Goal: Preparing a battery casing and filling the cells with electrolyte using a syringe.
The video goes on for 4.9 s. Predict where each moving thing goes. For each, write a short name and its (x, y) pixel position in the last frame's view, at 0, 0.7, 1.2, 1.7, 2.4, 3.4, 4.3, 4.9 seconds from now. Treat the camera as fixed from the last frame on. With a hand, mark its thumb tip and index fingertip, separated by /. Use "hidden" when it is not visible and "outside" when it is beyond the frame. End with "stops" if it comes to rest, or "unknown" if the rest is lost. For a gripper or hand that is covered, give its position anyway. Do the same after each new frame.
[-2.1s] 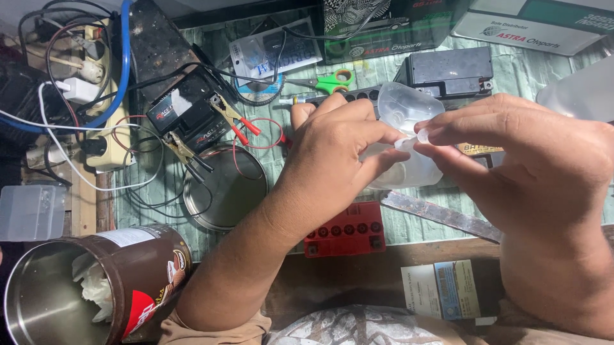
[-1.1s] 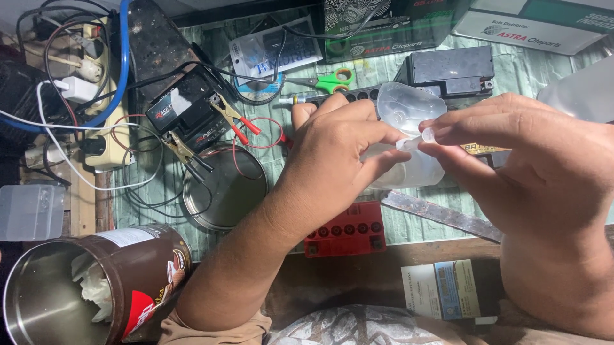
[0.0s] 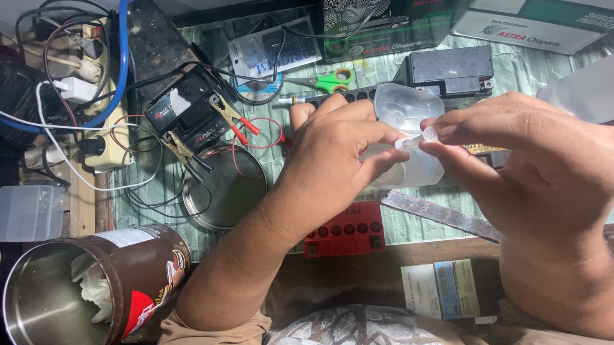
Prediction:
clear plastic syringe: (412, 143) (413, 143) (414, 146) (415, 145) (410, 131) (377, 222) (307, 228) (309, 229)
left hand: (409, 157)/(399, 148) (409, 159)/(399, 146) (409, 161)/(399, 148) (410, 161)/(398, 150) (406, 148)/(407, 140) (255, 225)/(298, 204) (292, 228)/(299, 216) (307, 267)/(309, 212)
right hand: (416, 141)/(447, 135) (417, 141)/(450, 134) (421, 142)/(453, 134) (421, 143)/(457, 136) (413, 156)/(442, 96) (375, 232)/(411, 216) (318, 238)/(317, 213) (321, 240)/(317, 213)

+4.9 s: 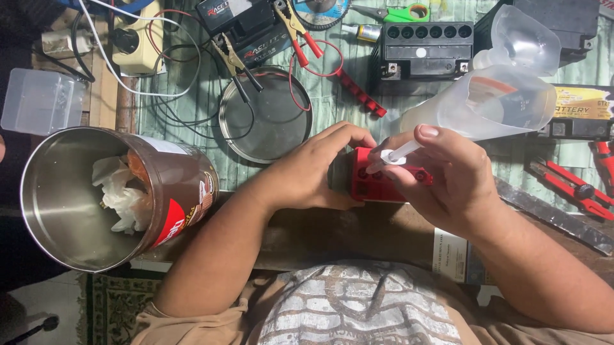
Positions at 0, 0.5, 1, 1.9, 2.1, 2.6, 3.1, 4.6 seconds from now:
clear plastic syringe: (393, 157) (387, 163) (378, 161) stops
left hand: (359, 207)/(374, 149) (362, 177)/(373, 150) (365, 175)/(370, 148) stops
right hand: (394, 175)/(424, 132) (390, 176)/(412, 144) (383, 178)/(390, 147) (391, 174)/(382, 148) (390, 172)/(383, 148) (384, 170)/(382, 140) (379, 168)/(382, 134) (379, 170)/(376, 140)

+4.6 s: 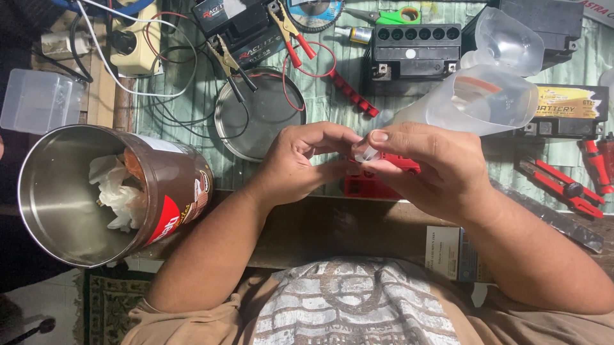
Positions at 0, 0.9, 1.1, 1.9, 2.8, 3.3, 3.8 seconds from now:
right hand: (367, 165)/(362, 134) (371, 163)/(366, 138) (370, 169)/(377, 143) (368, 170)/(374, 148) (362, 175)/(369, 153) stops

